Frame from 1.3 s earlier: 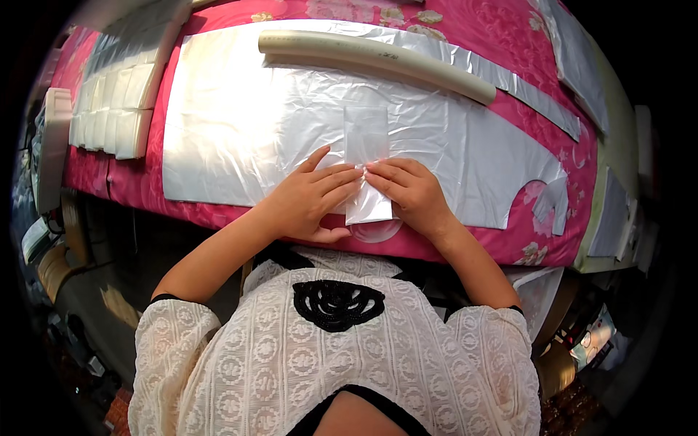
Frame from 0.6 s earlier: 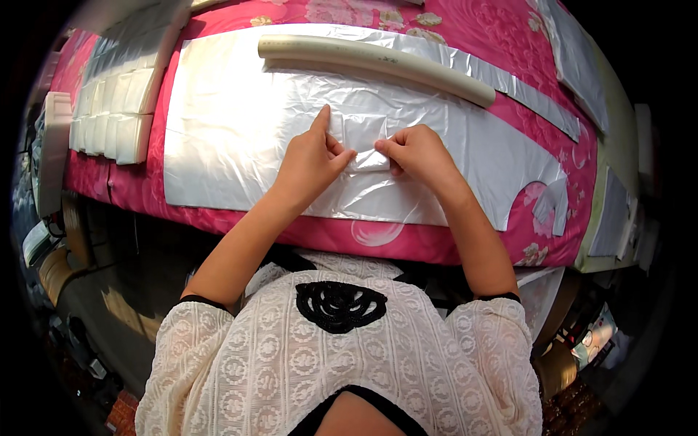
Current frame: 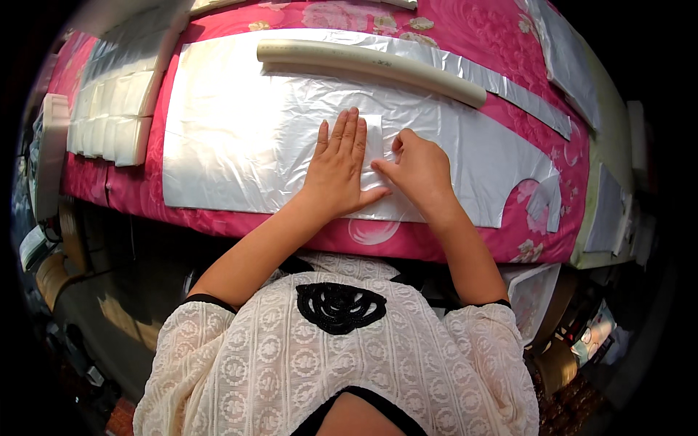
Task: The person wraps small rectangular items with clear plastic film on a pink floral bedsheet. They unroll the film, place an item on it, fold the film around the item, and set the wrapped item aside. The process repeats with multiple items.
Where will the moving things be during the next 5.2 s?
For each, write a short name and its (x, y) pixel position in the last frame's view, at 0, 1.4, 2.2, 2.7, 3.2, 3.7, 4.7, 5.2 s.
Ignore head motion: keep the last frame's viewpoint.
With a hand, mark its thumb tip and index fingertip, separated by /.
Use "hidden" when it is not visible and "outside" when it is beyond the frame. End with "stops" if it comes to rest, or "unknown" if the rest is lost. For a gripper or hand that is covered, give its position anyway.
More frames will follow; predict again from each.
white plastic tube: (374, 61) (374, 61) (374, 61) (396, 136) (424, 151) (427, 161) (419, 163) (425, 162)
thin white plastic apron: (369, 142) outside outside stops
thin white plastic apron: (305, 136) (305, 136) (305, 136) (305, 136) (425, 143) (418, 145) (315, 131) (328, 122)
left hand: (385, 187)/(360, 119) (294, 203)/(297, 176) (286, 203)/(292, 176) (396, 183)/(393, 120) (417, 193)/(426, 134) (417, 207)/(431, 149) (214, 126)/(215, 114) (403, 172)/(407, 126)
right hand: (380, 163)/(398, 148) outside (422, 26)/(421, 18) (432, 192)/(440, 160) (561, 203)/(574, 194) (546, 189)/(551, 181) (404, 251)/(421, 251) (407, 245)/(424, 250)

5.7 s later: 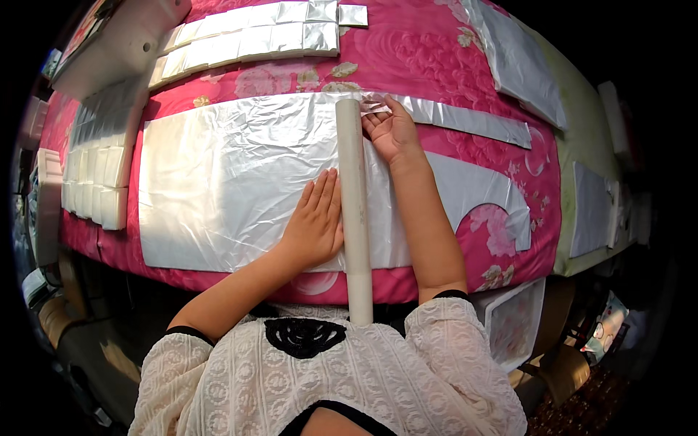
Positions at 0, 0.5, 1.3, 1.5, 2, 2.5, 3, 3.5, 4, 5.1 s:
white plastic tube: (354, 207) (354, 207) (357, 208) (361, 207) (246, 217) (186, 218) (158, 222) (232, 215) (278, 183) (255, 251)
thin white plastic apron: (273, 180) (264, 178) (266, 185) (264, 183) (253, 196) (193, 198) (168, 201) (238, 188) (287, 159) (264, 229)
left hand: (339, 224)/(338, 179) (346, 223)/(344, 179) (202, 199)/(202, 185) (152, 211)/(146, 196) (154, 218)/(147, 201) (183, 285)/(163, 263) (156, 318)/(189, 278) (221, 310)/(266, 278) (254, 249)/(269, 235) (219, 315)/(252, 316)
right hand: (388, 94)/(376, 93) (574, 109)/(559, 102) (312, 235)/(313, 169) (353, 246)/(354, 194) (204, 308)/(180, 283) (175, 233)/(154, 209) (126, 187)/(140, 166) (196, 183)/(206, 151) (243, 202)/(261, 181) (281, 160)/(289, 163)

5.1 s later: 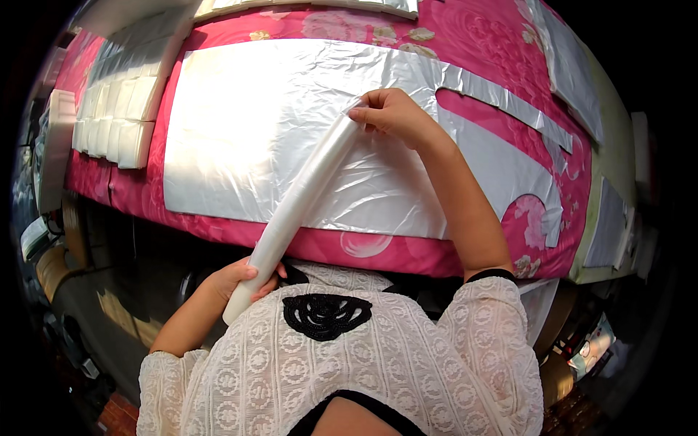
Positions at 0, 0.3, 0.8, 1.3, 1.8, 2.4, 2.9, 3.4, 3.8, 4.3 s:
white plastic tube: (297, 204) (294, 217) (333, 242) (337, 173) (334, 183) (367, 181) (366, 56) (360, 75) stops
thin white plastic apron: (312, 181) (337, 165) (376, 145) (362, 137) (353, 143) (353, 141) (352, 153) (347, 194) (349, 179) (355, 147)
left hand: (251, 272)/(285, 275) (247, 287)/(273, 282) (246, 273)/(257, 248) (329, 254)/(355, 211) (339, 270)/(357, 221) (343, 266)/(357, 213) (330, 267)/(357, 235) (319, 264)/(329, 249) (326, 203)/(342, 174) (351, 210)/(349, 158)
right hand: (350, 109)/(354, 115) (400, 85)/(403, 91) (438, 69)/(437, 73) (404, 68)/(405, 71) (353, 205)/(348, 168) (402, 194)/(385, 167) (397, 66)/(379, 39) (366, 207)/(346, 187) (369, 194)/(359, 179) (366, 166)/(371, 168)

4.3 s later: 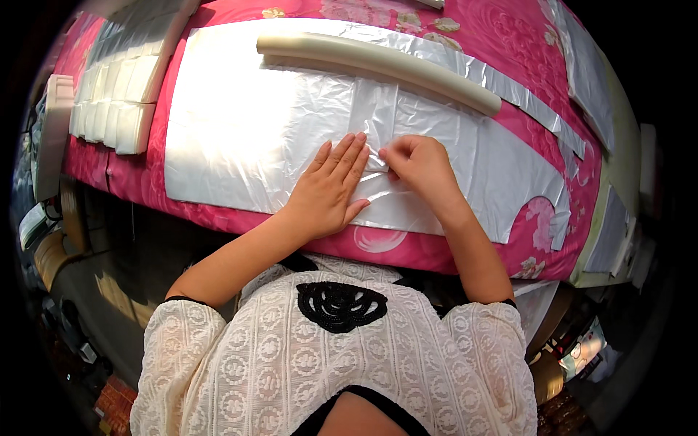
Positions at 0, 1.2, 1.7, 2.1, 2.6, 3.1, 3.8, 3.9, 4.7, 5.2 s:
white plastic tube: (382, 62) (382, 62) (382, 62) (382, 62) (382, 62) (382, 62) (382, 62) (382, 62) (389, 94) (424, 159)
thin white plastic apron: (371, 136) (366, 148) (373, 143) (377, 140) (327, 188) (276, 240) (462, 11) (458, 8) outside outside
left hand: (364, 201)/(365, 147) (347, 169)/(339, 131) (371, 165)/(369, 112) (395, 193)/(372, 113) (292, 246)/(298, 241) (275, 249)/(272, 238) (274, 212)/(270, 176) (276, 212)/(273, 176) (340, 212)/(347, 160) (416, 221)/(433, 159)
right hand: (382, 157)/(386, 159) (382, 158)/(385, 163) (381, 145)/(389, 166) (382, 160)/(393, 165) (312, 173)/(317, 127) (292, 223)/(293, 216) (457, 26)/(475, 18) (454, 26)/(476, 14) (437, 163)/(445, 130) (521, 180)/(535, 164)

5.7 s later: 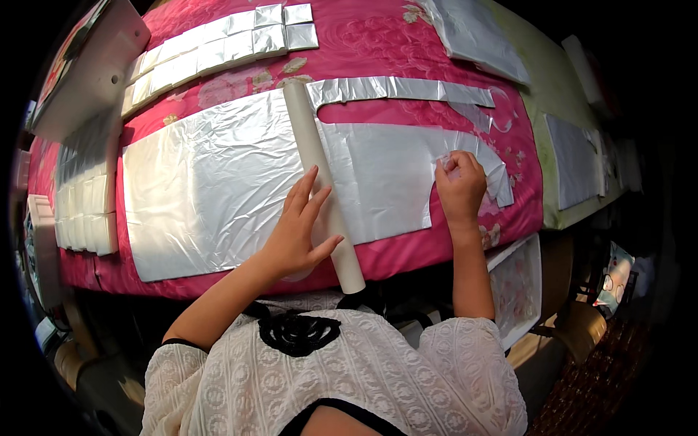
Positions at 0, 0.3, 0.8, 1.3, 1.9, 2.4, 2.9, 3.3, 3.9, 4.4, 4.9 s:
white plastic tube: (321, 183) (318, 180) (322, 185) (324, 192) (319, 191) (319, 191) (319, 191) (319, 191) (319, 191) (319, 191) (203, 226)
thin white plastic apron: (338, 174) (327, 187) (255, 189) (249, 187) (248, 184) (247, 178) (254, 175) (243, 188) (261, 184) (254, 183) (242, 190)
left hand: (336, 237)/(330, 185) (278, 208)/(284, 207) (153, 205)/(154, 195) (310, 207)/(306, 165) (308, 210)/(301, 169) (306, 210)/(300, 169) (316, 210)/(308, 168) (317, 206)/(306, 166) (262, 183)/(229, 151) (245, 185)/(210, 150) (173, 265)/(143, 239)
right hand: (438, 166)/(448, 167) (300, 274)/(300, 244) (332, 279)/(358, 275) (331, 271)/(356, 269) (368, 72)/(358, 72) (489, 53)/(479, 42) (134, 240)/(125, 220) (280, 108)/(253, 93) (345, 91)/(355, 61) (390, 153)/(401, 112) (222, 313)/(196, 292)

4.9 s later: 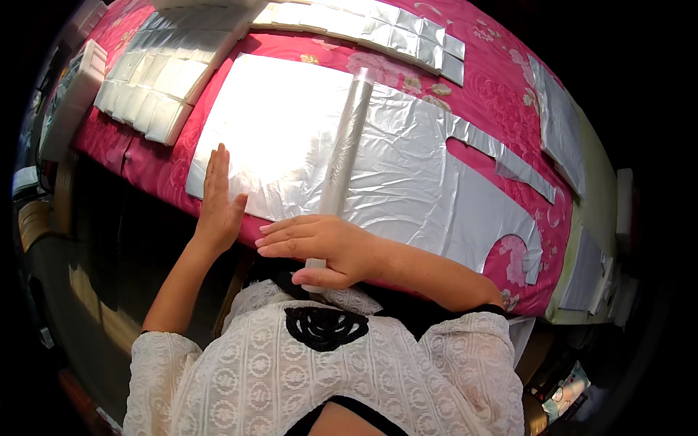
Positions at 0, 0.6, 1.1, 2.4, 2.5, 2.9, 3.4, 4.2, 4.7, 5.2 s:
white plastic tube: (339, 180) (225, 149) (255, 159) (311, 211) (308, 214) (307, 215) (309, 230) (352, 209) (353, 206) (396, 118)
thin white plastic apron: (339, 163) (229, 133) (256, 139) (333, 187) (328, 190) (329, 191) (350, 197) (378, 179) (377, 170) (367, 181)
left hand: (248, 196)/(224, 151) (227, 234)/(192, 203) (240, 244)/(264, 227) (280, 248)/(286, 256) (276, 257)/(282, 262) (274, 263)/(282, 264) (271, 280)/(283, 275) (328, 223)/(350, 195) (345, 282)/(364, 240) (354, 286)/(370, 248)
right hand: (298, 272)/(273, 238) (194, 160)/(188, 134) (241, 103)/(261, 91) (402, 133)/(405, 130) (415, 130)/(414, 127) (385, 130)/(380, 132) (421, 130)/(421, 138) (421, 116)/(422, 121) (410, 165)/(417, 139) (413, 137)/(415, 114)

